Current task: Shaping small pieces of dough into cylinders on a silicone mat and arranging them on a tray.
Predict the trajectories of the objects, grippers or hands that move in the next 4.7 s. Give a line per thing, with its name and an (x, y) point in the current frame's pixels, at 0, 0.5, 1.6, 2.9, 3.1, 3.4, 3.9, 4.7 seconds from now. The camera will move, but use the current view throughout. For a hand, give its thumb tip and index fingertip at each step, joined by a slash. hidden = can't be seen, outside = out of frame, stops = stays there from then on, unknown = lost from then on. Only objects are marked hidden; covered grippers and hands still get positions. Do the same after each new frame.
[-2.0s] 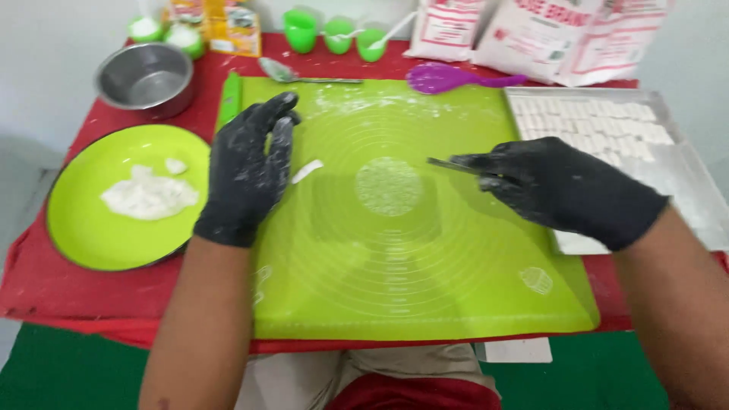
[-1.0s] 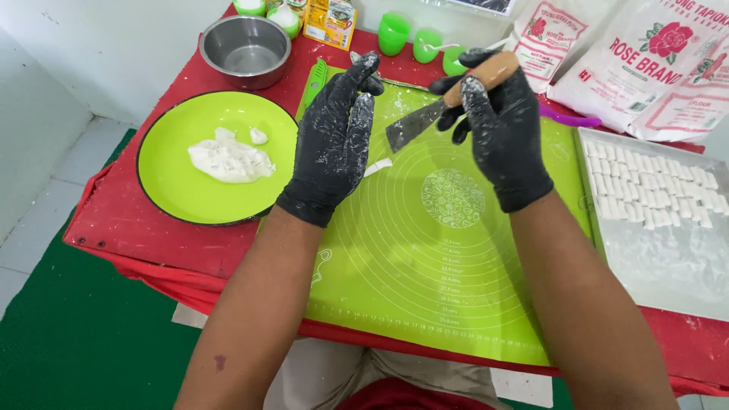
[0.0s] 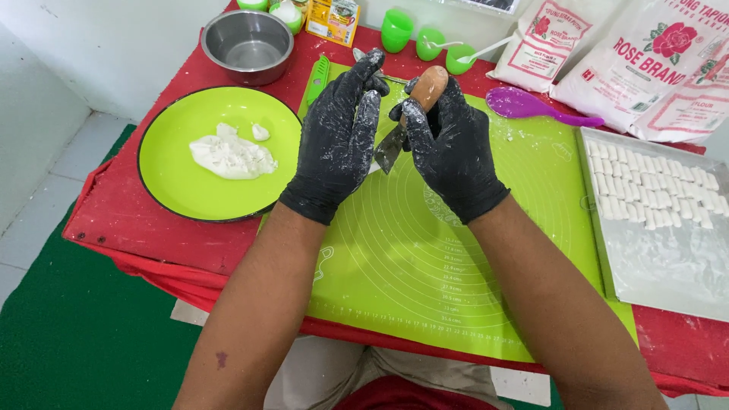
metal scraper with wooden handle: (402, 125) (396, 128) (441, 111) (422, 117) (425, 115) (426, 116) (420, 121) (454, 111)
left hand: (370, 95)/(378, 58) (372, 96)/(377, 59) (378, 106)/(383, 71) (384, 150)/(386, 99) (386, 149)/(389, 106) (386, 139)/(389, 100) (386, 146)/(385, 116) (384, 155)/(389, 123)
right hand: (412, 104)/(410, 96) (397, 112)/(406, 90) (449, 83)/(454, 78) (445, 83)/(431, 115) (444, 81)/(433, 115) (432, 85)/(431, 114) (430, 86)/(426, 116) (472, 80)/(473, 64)

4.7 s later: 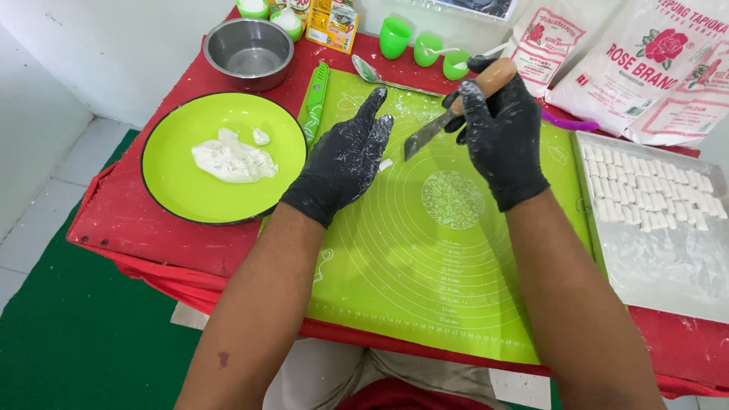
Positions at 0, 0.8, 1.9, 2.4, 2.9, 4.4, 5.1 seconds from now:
metal scraper with wooden handle: (449, 115) (442, 120) (437, 127) (441, 122) (443, 122) (448, 129) (451, 130)
small white dough piece: (386, 164) (386, 164) (386, 164) (386, 164) (386, 164) (401, 152) (404, 151)
left hand: (381, 159)/(386, 127) (388, 160)/(396, 118) (388, 155)/(394, 118) (389, 154)/(394, 117) (391, 151)/(394, 114) (394, 147)/(387, 103) (388, 160)/(393, 113)
right hand: (466, 84)/(466, 69) (465, 92)/(461, 101) (454, 98)/(449, 106) (457, 95)/(455, 104) (459, 94)/(455, 102) (463, 105)/(455, 122) (469, 107)/(459, 125)

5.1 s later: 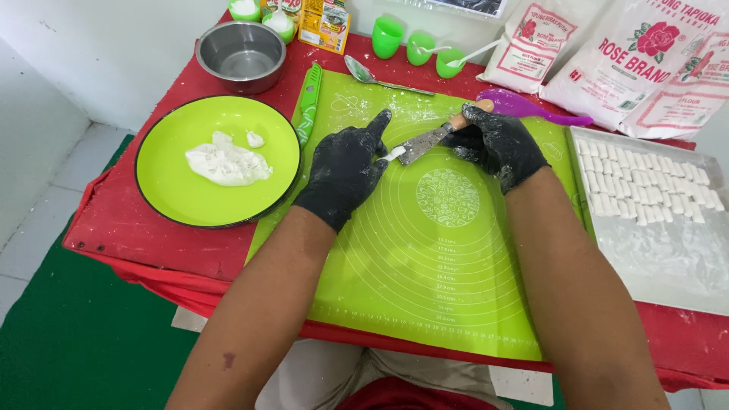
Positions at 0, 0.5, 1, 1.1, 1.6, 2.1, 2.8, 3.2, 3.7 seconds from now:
metal scraper with wooden handle: (444, 130) (446, 130) (447, 129) (447, 129) (453, 120) (640, 53) outside outside outside
small white dough piece: (398, 151) (399, 150) (399, 148) (399, 148) (404, 140) (566, 72) outside (727, 262) outside
left hand: (382, 161)/(386, 114) (380, 160)/(383, 114) (379, 160)/(382, 114) (378, 160)/(381, 114) (380, 159)/(380, 112) (389, 155)/(380, 128) (388, 152)/(384, 101) stops
right hand: (462, 107)/(453, 124) (464, 107)/(454, 124) (463, 107)/(452, 122) (464, 106)/(453, 120) (475, 97)/(466, 111) (724, 26)/(694, 46) outside outside outside

